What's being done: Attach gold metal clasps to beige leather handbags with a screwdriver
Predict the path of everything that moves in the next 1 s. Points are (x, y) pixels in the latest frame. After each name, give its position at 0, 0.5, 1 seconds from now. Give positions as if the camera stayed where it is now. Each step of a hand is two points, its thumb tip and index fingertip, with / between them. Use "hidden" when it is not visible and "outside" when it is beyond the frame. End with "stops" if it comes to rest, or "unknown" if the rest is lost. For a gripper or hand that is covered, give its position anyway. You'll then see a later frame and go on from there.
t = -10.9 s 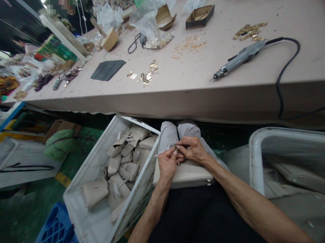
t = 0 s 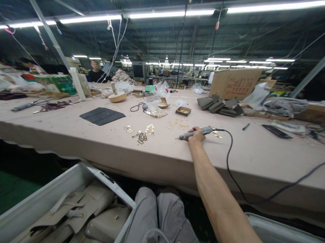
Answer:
gray corded electric screwdriver: (196, 133) (197, 139) (195, 206)
right hand: (195, 128)/(199, 129) (198, 130)/(201, 133) (187, 198)/(190, 196)

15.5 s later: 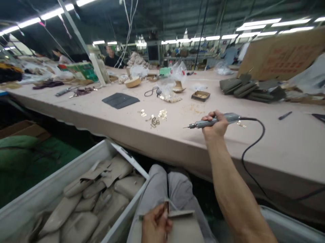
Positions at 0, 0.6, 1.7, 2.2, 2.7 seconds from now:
beige leather handbag: (175, 231) outside outside outside outside
gold metal clasp: (167, 207) (167, 206) (165, 209) (164, 211) (167, 215)
gray corded electric screwdriver: (214, 121) (204, 200) (188, 216) hidden hidden
left hand: (171, 208)/(171, 206) (166, 214)/(166, 207) (165, 216)/(166, 211) (164, 215)/(166, 211) (164, 226)/(165, 212)
right hand: (216, 111)/(217, 114) (197, 188)/(201, 188) (174, 207)/(177, 205) unknown

